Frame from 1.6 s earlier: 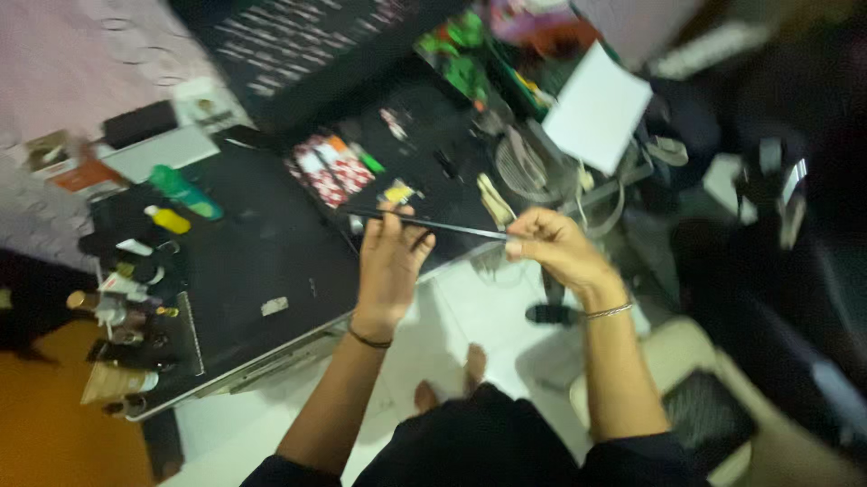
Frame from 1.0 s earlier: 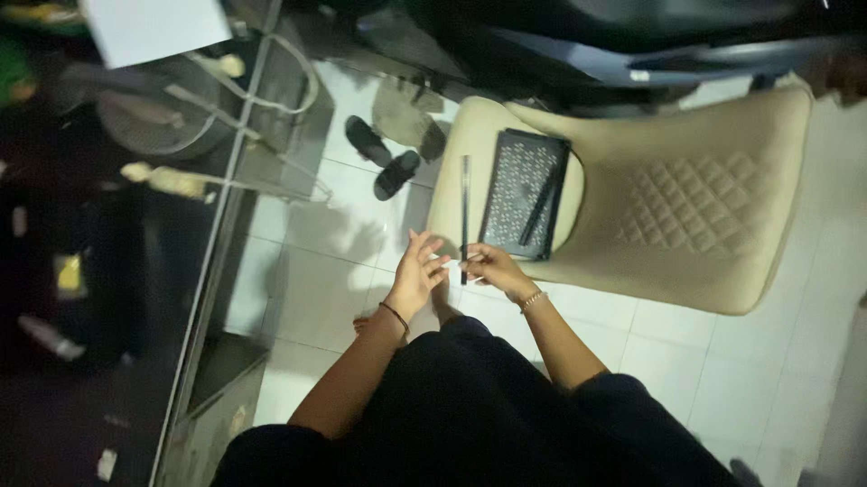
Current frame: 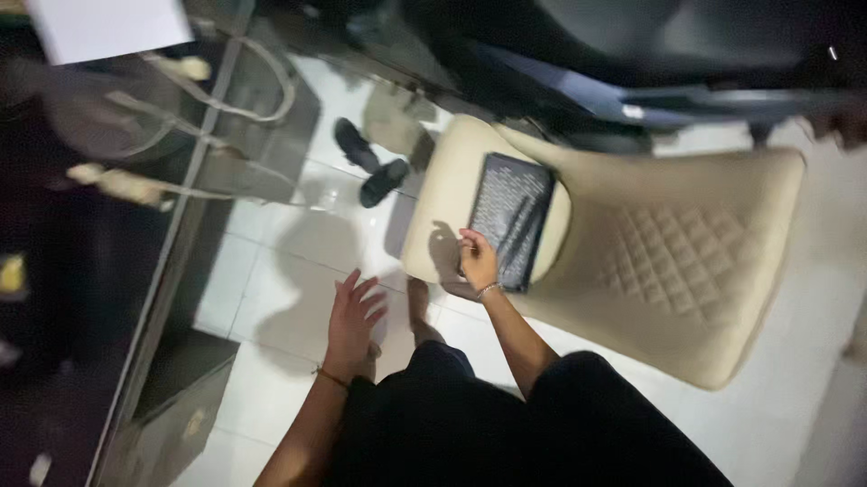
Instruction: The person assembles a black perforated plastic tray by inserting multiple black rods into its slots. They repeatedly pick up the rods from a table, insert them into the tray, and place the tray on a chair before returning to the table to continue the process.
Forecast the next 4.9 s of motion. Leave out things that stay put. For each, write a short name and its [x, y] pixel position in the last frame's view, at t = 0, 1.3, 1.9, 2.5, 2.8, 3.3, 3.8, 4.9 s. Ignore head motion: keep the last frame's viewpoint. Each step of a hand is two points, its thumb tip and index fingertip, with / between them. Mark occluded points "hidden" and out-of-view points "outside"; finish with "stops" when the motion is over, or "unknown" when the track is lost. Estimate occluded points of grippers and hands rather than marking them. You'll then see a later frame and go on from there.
black tiered perforated tray rack: [24, 271] outside outside outside stops

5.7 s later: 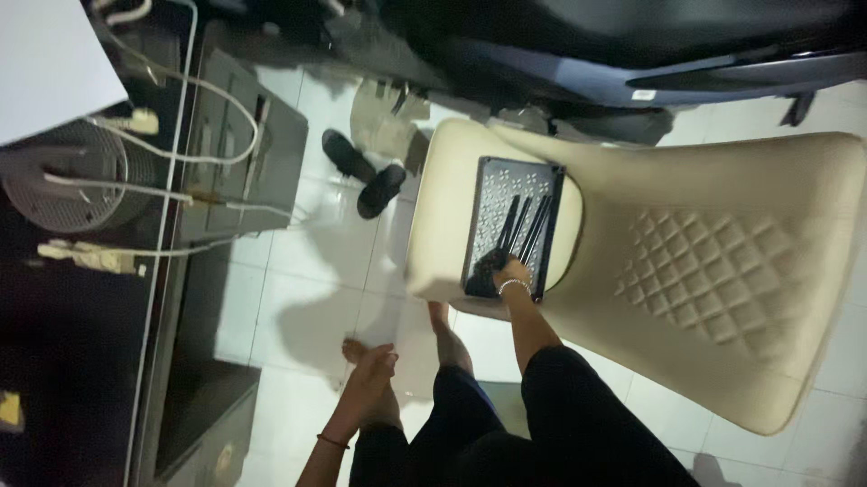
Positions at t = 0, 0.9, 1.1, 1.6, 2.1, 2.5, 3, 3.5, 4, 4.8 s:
left hand: [393, 363]/[392, 347] outside/[113, 438] outside outside unknown
right hand: [497, 267]/[508, 257] [215, 399]/[196, 364] [63, 473]/[43, 457] unknown

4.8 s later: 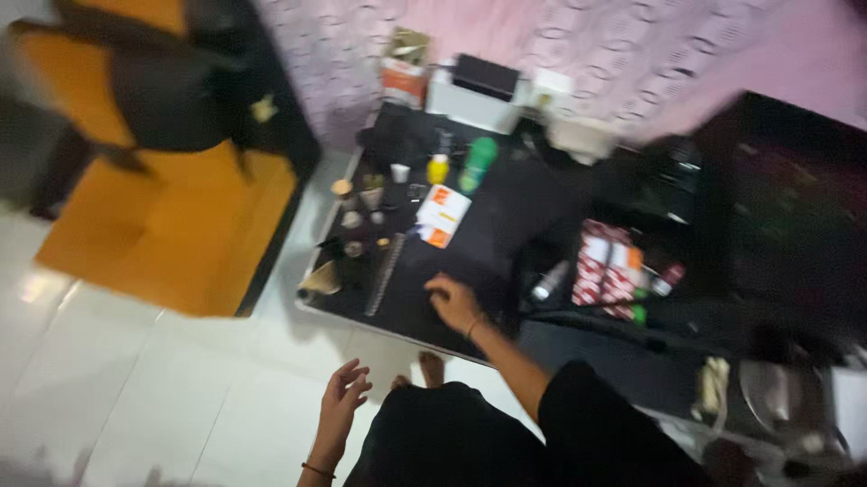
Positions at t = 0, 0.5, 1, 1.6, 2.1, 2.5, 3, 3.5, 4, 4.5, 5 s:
black tiered perforated tray rack: [745, 243] [745, 243] [691, 222] [682, 214] [690, 217] [713, 225] [740, 232] [793, 257] [840, 276] [864, 280] [848, 279]
left hand: [360, 379]/[357, 366] [548, 312]/[561, 300] [861, 311]/[839, 253] [736, 297]/[727, 289] [740, 298]/[715, 296] [779, 322]/[745, 293] [747, 316]/[710, 256] [765, 341]/[761, 284] [835, 365]/[859, 302] [809, 344]/[852, 293] [695, 223]/[721, 173]
right hand: [435, 297]/[429, 288] [782, 400]/[782, 385] outside outside outside outside outside [687, 303]/[667, 298] [668, 287]/[644, 280] [670, 280]/[650, 264] [780, 352]/[705, 366]

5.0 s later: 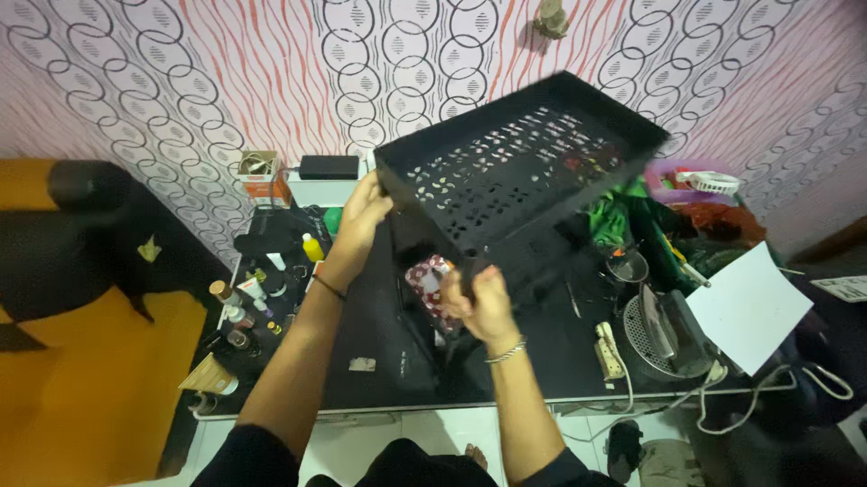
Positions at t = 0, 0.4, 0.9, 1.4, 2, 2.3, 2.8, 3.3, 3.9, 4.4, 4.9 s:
black tiered perforated tray rack: [508, 203] [470, 173] [464, 174] [468, 168] [469, 176] [467, 174] [496, 175] [549, 191] [535, 189] stops
left hand: [390, 199]/[393, 164] [444, 245]/[418, 192] [422, 229]/[417, 191] [445, 199]/[451, 207] [460, 199]/[454, 204] [456, 201]/[464, 194] [384, 176]/[347, 139] [437, 234]/[445, 227] [435, 182]/[430, 183] [453, 196]/[441, 195] [482, 213]/[471, 204]
right hand: [489, 265]/[460, 298] [592, 191]/[552, 210] [508, 248]/[512, 240] [467, 232]/[442, 240] [474, 230]/[443, 246] [450, 242]/[451, 248] [596, 248]/[579, 236] [676, 225]/[673, 213] [438, 209]/[425, 212] [446, 212]/[428, 207] [467, 229]/[447, 234]

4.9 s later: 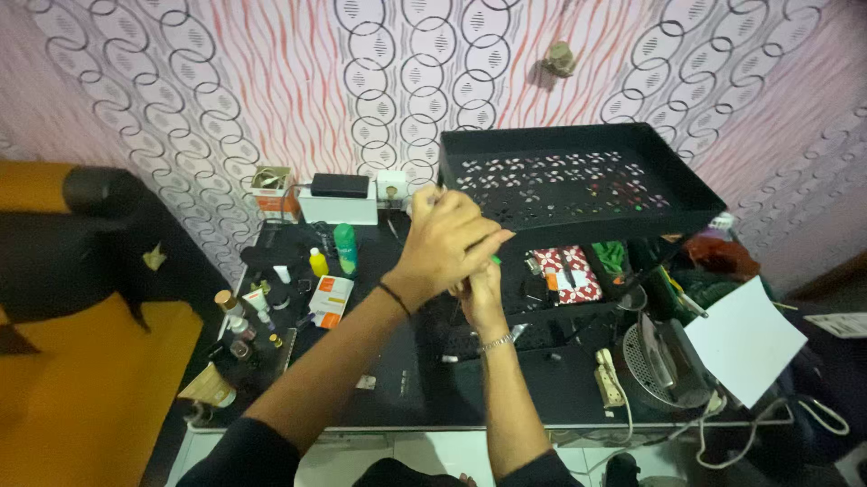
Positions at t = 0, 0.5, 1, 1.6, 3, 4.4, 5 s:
black tiered perforated tray rack: [562, 223] [579, 228] [569, 218] [544, 222] [536, 220] [527, 223] [523, 220]
left hand: [504, 241]/[493, 233] [531, 228]/[521, 196] [579, 269]/[563, 253] [535, 276]/[521, 269] [517, 276]/[501, 266] [503, 266]/[491, 258] [502, 262]/[488, 256]
right hand: [484, 255]/[464, 259] [587, 303]/[566, 295] [650, 268]/[644, 257] [503, 280]/[485, 277] [479, 272]/[459, 287] [592, 291]/[613, 268] [592, 269]/[577, 268]

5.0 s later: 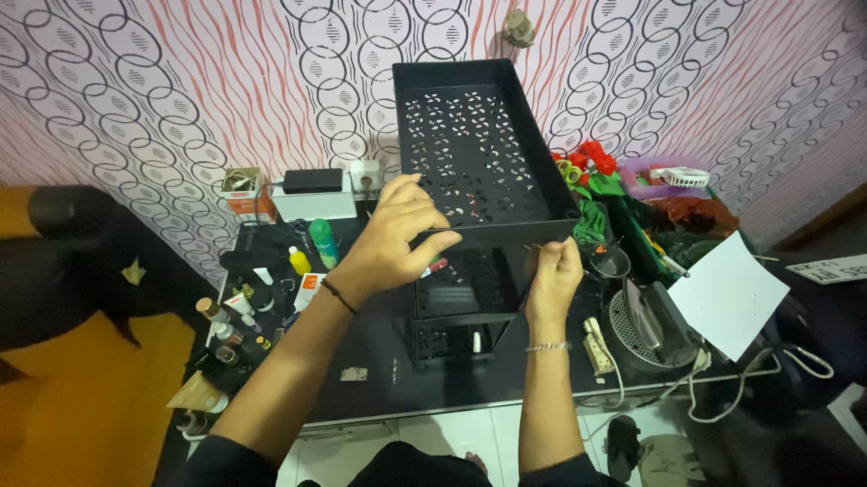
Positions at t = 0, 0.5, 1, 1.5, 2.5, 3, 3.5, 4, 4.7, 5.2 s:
black tiered perforated tray rack: [474, 196] [471, 191] [473, 190] [476, 187] [462, 205] [458, 217] [461, 207] [470, 203] [496, 186] [497, 193]
left hand: [456, 241]/[443, 236] [460, 237]/[436, 238] [458, 238]/[434, 241] [463, 236]/[440, 233] [435, 233]/[417, 222] [318, 181]/[330, 193] [321, 80]/[316, 70] [641, 193]/[618, 176] [586, 232]/[573, 228] [512, 216]/[527, 187]
right hand: [553, 239]/[541, 239] [430, 249]/[410, 264] [413, 247]/[408, 272] [453, 269]/[445, 259] [560, 258]/[516, 260] [547, 266]/[531, 265] [599, 221]/[586, 212] [594, 209]/[573, 204] [602, 193]/[599, 171] [560, 227]/[552, 233]

